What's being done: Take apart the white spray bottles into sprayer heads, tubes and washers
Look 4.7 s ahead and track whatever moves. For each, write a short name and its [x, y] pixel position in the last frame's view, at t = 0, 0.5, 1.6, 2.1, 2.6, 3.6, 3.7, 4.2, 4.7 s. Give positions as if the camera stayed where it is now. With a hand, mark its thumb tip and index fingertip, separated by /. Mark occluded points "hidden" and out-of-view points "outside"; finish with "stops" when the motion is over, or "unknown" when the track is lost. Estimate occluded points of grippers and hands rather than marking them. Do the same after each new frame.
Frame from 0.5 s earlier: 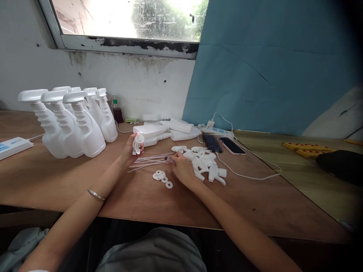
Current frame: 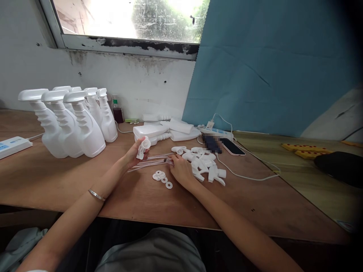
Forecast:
white trigger sprayer head: [143, 147] [153, 167] [179, 150] stops
thin metal pick tool: [169, 161] [167, 173] [183, 154] [184, 155] [171, 163] [179, 175] [179, 175] hidden hidden
white trigger sprayer head: [75, 97] [75, 97] [75, 97] [75, 97] [75, 97] [75, 97] [75, 97] [75, 97] [83, 97]
bunch of thin white tubes: [150, 162] hidden [146, 159] [144, 160] [144, 160] [138, 162] [136, 162] [140, 162] [140, 162]
left hand: [147, 137]/[150, 146] [162, 155]/[161, 163] [144, 162]/[144, 162] [146, 164]/[148, 158] [151, 161]/[153, 161] [153, 161]/[158, 155] [153, 158]/[156, 151] [105, 135]/[91, 125] [104, 136]/[89, 134]
right hand: [171, 163]/[169, 157] [163, 171]/[157, 160] [179, 153]/[184, 155] [181, 154]/[187, 150] [169, 167]/[166, 163] [166, 164]/[166, 154] [167, 164]/[167, 154] [176, 167]/[167, 152] [169, 163]/[166, 152]

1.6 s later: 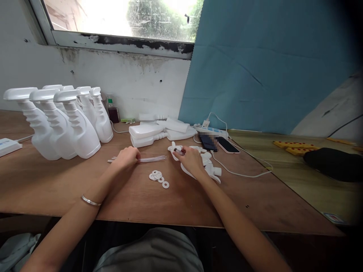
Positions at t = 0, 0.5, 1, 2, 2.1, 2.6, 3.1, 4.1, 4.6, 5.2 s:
thin metal pick tool: [179, 153] [180, 154] [168, 162] [176, 174] [176, 174] hidden hidden [176, 177] stops
white plastic bottle body: [85, 135] [85, 135] [85, 135] [85, 135] [85, 135] [85, 135] [87, 130] [153, 146] [143, 159] [150, 148]
white trigger sprayer head: [67, 97] [67, 97] [67, 97] [67, 97] [67, 97] [67, 97] [75, 96] [191, 146] [192, 139] [265, 116]
bunch of thin white tubes: [142, 159] [140, 160] [139, 160] [133, 162] [132, 162] [135, 163] stops
left hand: [140, 162]/[140, 162] [143, 164]/[144, 158] [147, 161]/[149, 161] [150, 161]/[154, 155] [149, 157]/[152, 150] [99, 135]/[84, 125] [99, 137]/[82, 135] [141, 152]/[135, 140] [131, 149]/[132, 156] unknown
right hand: [175, 152]/[180, 154] [177, 153]/[183, 150] [166, 166]/[162, 163] [163, 164]/[162, 154] [164, 163]/[164, 154] [172, 167]/[163, 151] [166, 163]/[162, 151] [182, 142]/[182, 145] [179, 145]/[181, 140] [250, 123]/[251, 113]

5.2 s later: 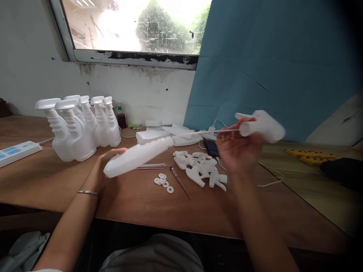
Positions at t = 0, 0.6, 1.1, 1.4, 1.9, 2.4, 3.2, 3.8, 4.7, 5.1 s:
white plastic bottle body: [155, 153] [159, 145] [156, 147] stops
white trigger sprayer head: [262, 125] [258, 136] [192, 130] [158, 150] [156, 160] [151, 162] [153, 166] [151, 170] [149, 175] [149, 177]
thin white dip tube: [218, 131] [229, 168] [226, 168] [224, 168] [220, 168] [212, 164] [214, 168] hidden hidden hidden
right hand: [249, 131]/[250, 121] [267, 136]/[252, 133] [196, 143]/[195, 133] [167, 159]/[164, 150] [166, 165]/[161, 155] [166, 168]/[158, 162] [164, 168]/[161, 171] [160, 174]/[165, 179] [158, 181]/[163, 185] [159, 182]/[164, 187]

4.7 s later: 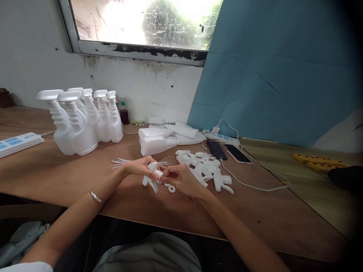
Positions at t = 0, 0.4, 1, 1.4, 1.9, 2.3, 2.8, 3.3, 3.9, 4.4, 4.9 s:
thin metal pick tool: [183, 181] [183, 181] [183, 181] [183, 181] [183, 181] [183, 181] [183, 181] [183, 181] [183, 181] [180, 176] [177, 171]
white trigger sprayer head: [153, 174] [153, 175] [158, 166] [159, 169] [157, 168] [157, 171] [155, 171] [136, 151] [127, 141] [118, 135] [130, 140]
thin white dip tube: hidden hidden hidden [205, 183] [209, 191] [215, 198] [219, 200] [194, 206] [154, 155] [144, 162] hidden
left hand: [158, 180]/[158, 181] [156, 184]/[160, 182] [166, 175]/[167, 168] [166, 181]/[167, 171] [165, 181]/[165, 171] [162, 185]/[163, 176] [159, 186]/[161, 179] [147, 158]/[150, 154] [124, 130]/[132, 131] [113, 124]/[121, 124] [128, 131]/[132, 133]
right hand: [161, 180]/[166, 184] [162, 181]/[167, 186] [168, 169]/[167, 172] [168, 171]/[167, 173] [165, 173]/[164, 176] [163, 175]/[163, 179] [163, 179]/[168, 189] [165, 181]/[174, 196] [182, 150]/[180, 152] [169, 158]/[168, 159] [175, 164]/[174, 161]

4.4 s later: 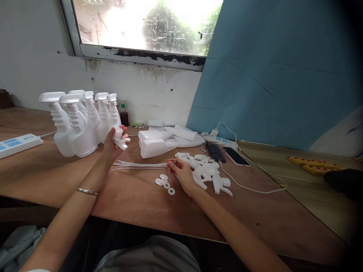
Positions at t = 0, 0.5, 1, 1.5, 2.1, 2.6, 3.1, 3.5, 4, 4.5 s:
thin metal pick tool: [178, 177] [176, 172] [174, 168] [182, 173] [176, 171] [176, 172] [180, 169] [177, 170] [182, 163] [178, 169]
white trigger sprayer head: [119, 138] [131, 142] [143, 148] [156, 164] [153, 162] [156, 166] [155, 167] [154, 165] [154, 165] [154, 168]
left hand: [114, 126]/[121, 127] [129, 133]/[132, 135] [142, 138]/[149, 140] [164, 152]/[165, 158] [161, 151]/[162, 156] [163, 155]/[162, 164] [163, 158]/[161, 166] [161, 156]/[161, 165] [162, 157]/[161, 166] [163, 162]/[161, 169]
right hand: [169, 161]/[168, 161] [174, 166]/[174, 163] [178, 170]/[175, 164] [177, 176]/[185, 173] [174, 176]/[179, 173] [171, 174]/[176, 173] [176, 171]/[182, 169] [174, 172]/[178, 171] [179, 164]/[186, 161] [174, 171]/[180, 168]

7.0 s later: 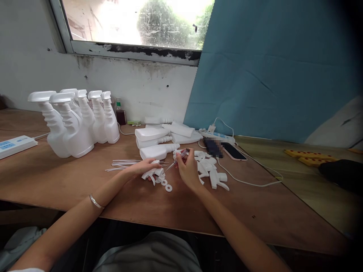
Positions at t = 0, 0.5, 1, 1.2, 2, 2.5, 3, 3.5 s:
white plastic bottle body: [157, 152] [157, 152] [157, 152] [157, 152] [157, 152] [157, 152] [157, 152] [153, 144]
white trigger sprayer head: [153, 172] [157, 166] [149, 154] [147, 149] [154, 156] [165, 153] [172, 158] [174, 157]
left hand: [164, 167]/[161, 168] [163, 173]/[161, 165] [156, 148]/[154, 149] [147, 141]/[148, 144] [153, 143]/[153, 149] [158, 152]/[157, 149] [149, 165]/[151, 151] [145, 144]/[140, 142]
right hand: [178, 153]/[182, 153] [173, 159]/[175, 162] [174, 165]/[170, 163] [178, 168]/[171, 162] [159, 168]/[162, 160] [169, 159]/[172, 164] [175, 160]/[176, 161] [175, 161]/[178, 162]

